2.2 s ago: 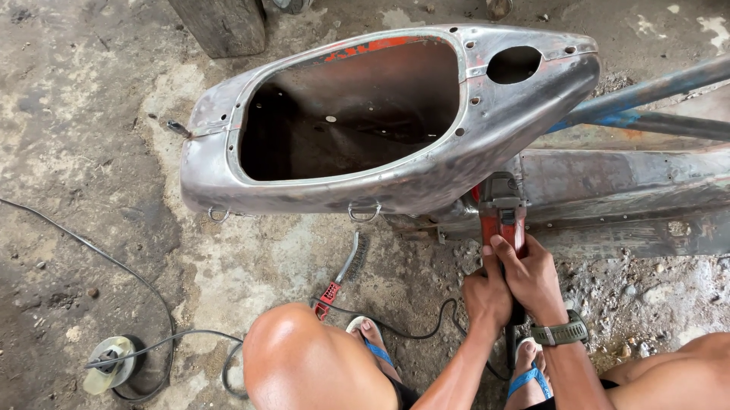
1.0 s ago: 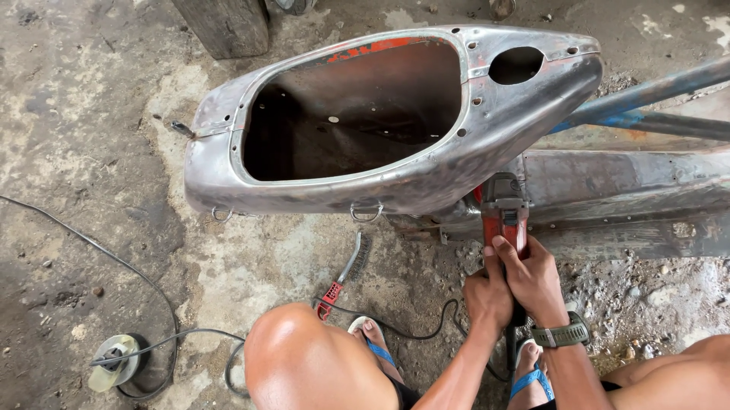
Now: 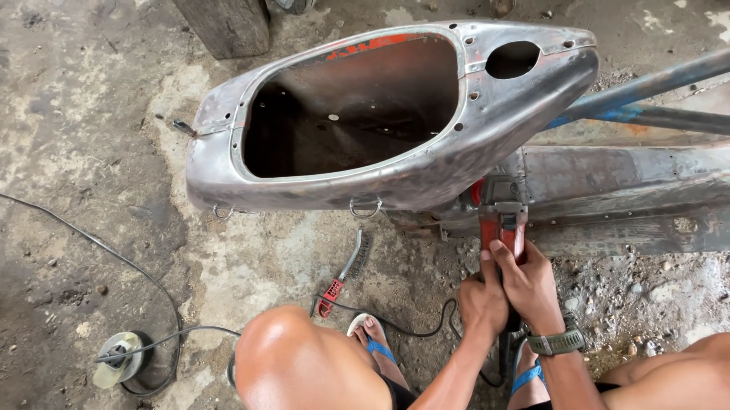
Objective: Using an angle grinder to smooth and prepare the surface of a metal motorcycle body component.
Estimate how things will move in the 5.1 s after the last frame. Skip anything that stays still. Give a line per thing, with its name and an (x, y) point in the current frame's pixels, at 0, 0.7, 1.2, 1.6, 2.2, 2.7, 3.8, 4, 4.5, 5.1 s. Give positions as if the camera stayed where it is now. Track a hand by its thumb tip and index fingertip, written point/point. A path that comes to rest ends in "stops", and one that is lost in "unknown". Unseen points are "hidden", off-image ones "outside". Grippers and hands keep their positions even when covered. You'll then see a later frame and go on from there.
red and black angle grinder: (502, 237) (500, 240) (500, 242) (501, 243) (527, 243) (558, 242) (530, 231) (528, 228) (535, 219) (519, 213)
left hand: (487, 254)/(504, 298) (485, 259)/(499, 299) (484, 261)/(495, 300) (484, 262)/(495, 300) (498, 261)/(507, 304) (527, 261)/(533, 304) (520, 247)/(531, 289) (516, 245)/(529, 284) (527, 235)/(547, 266) (506, 234)/(537, 253)
right hand: (497, 249)/(498, 256) (494, 253)/(495, 258) (492, 256)/(495, 262) (493, 256)/(495, 260) (506, 254)/(505, 254) (543, 253)/(536, 254) (522, 236)/(520, 249) (518, 234)/(517, 246) (526, 224)/(533, 235) (510, 223)/(518, 220)

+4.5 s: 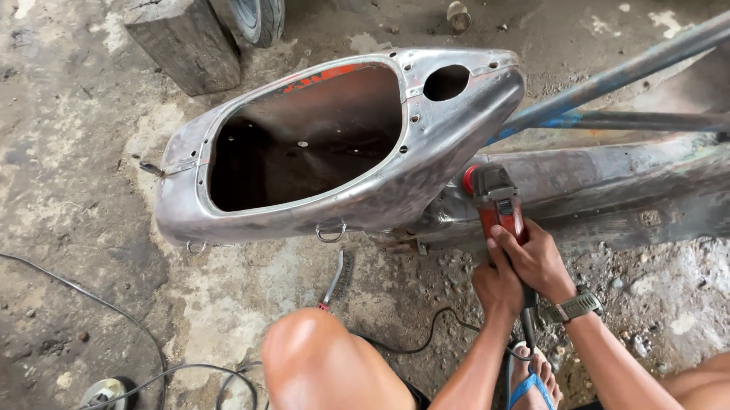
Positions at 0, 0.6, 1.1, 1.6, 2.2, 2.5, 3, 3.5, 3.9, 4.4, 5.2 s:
red and black angle grinder: (503, 224) (490, 220) (487, 221) stops
left hand: (494, 242)/(519, 270) (478, 241)/(512, 258) (475, 239)/(509, 259) (474, 240)/(509, 260) (474, 239)/(509, 258) (474, 239)/(508, 257) (472, 238)/(507, 257) stops
right hand: (495, 231)/(506, 240) (481, 230)/(491, 226) stops

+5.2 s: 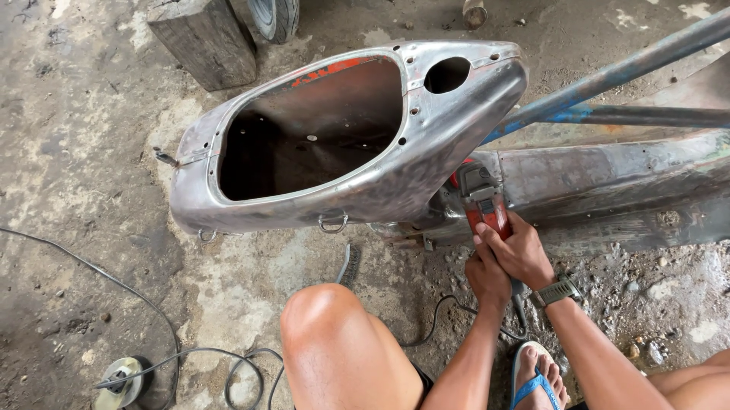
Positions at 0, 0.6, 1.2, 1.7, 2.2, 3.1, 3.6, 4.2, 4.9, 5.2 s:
left hand: (473, 237)/(508, 254) (473, 237)/(507, 257) (473, 238)/(508, 257) (474, 239)/(508, 258) (472, 239)/(506, 255) (472, 238)/(505, 252) (474, 237)/(506, 253) (481, 231)/(515, 259) (487, 228)/(518, 261) (486, 225)/(515, 260)

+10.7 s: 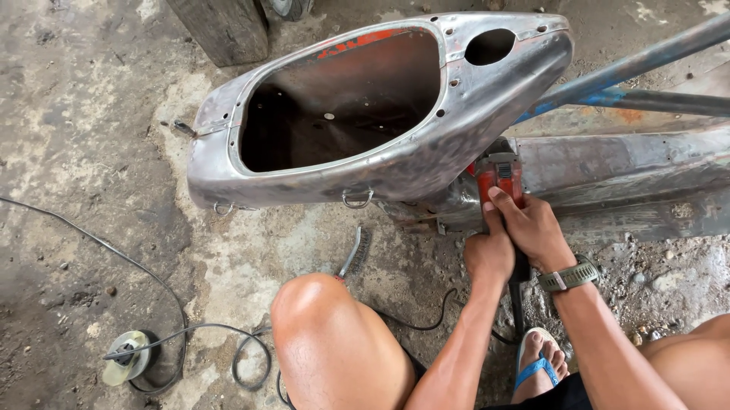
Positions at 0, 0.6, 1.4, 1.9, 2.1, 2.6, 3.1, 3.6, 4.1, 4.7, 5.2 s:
left hand: (497, 204)/(510, 247) (497, 202)/(508, 247) (495, 207)/(504, 250) (481, 209)/(499, 252) (482, 208)/(498, 248) (478, 209)/(496, 251) (479, 204)/(496, 249) (479, 205)/(496, 249) (477, 207)/(492, 252) (483, 209)/(496, 252) (487, 208)/(497, 252)
right hand: (492, 199)/(499, 218) (491, 197)/(496, 219) (489, 198)/(492, 219) (486, 198)/(488, 219) (488, 197)/(488, 218) (485, 198)/(485, 219) (485, 194)/(483, 217) stops

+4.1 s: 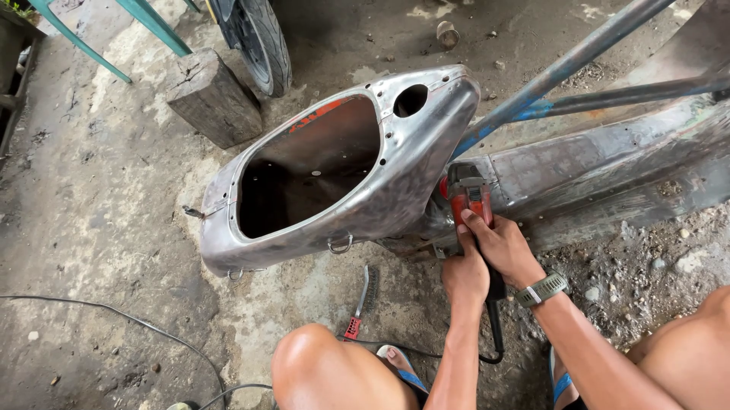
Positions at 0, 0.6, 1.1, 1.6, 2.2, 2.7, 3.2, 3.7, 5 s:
red and black angle grinder: (472, 212) (471, 212) (472, 214) (493, 219) (485, 220) (476, 221) (473, 219) (473, 218) (474, 230)
left hand: (459, 229)/(486, 269) (460, 232)/(479, 270) (461, 230)/(478, 270) (485, 237)/(502, 276) (478, 241)/(506, 279) (467, 241)/(497, 277) (462, 239)/(491, 276) (460, 238)/(489, 272) (464, 252)/(490, 289)
right hand: (462, 218)/(469, 239) (462, 218)/(466, 239) (462, 218)/(466, 240) (487, 226)/(489, 249) (477, 229)/(486, 248) (467, 226)/(479, 245) (465, 224)/(477, 245) (466, 223)/(475, 244) (463, 237)/(472, 256)

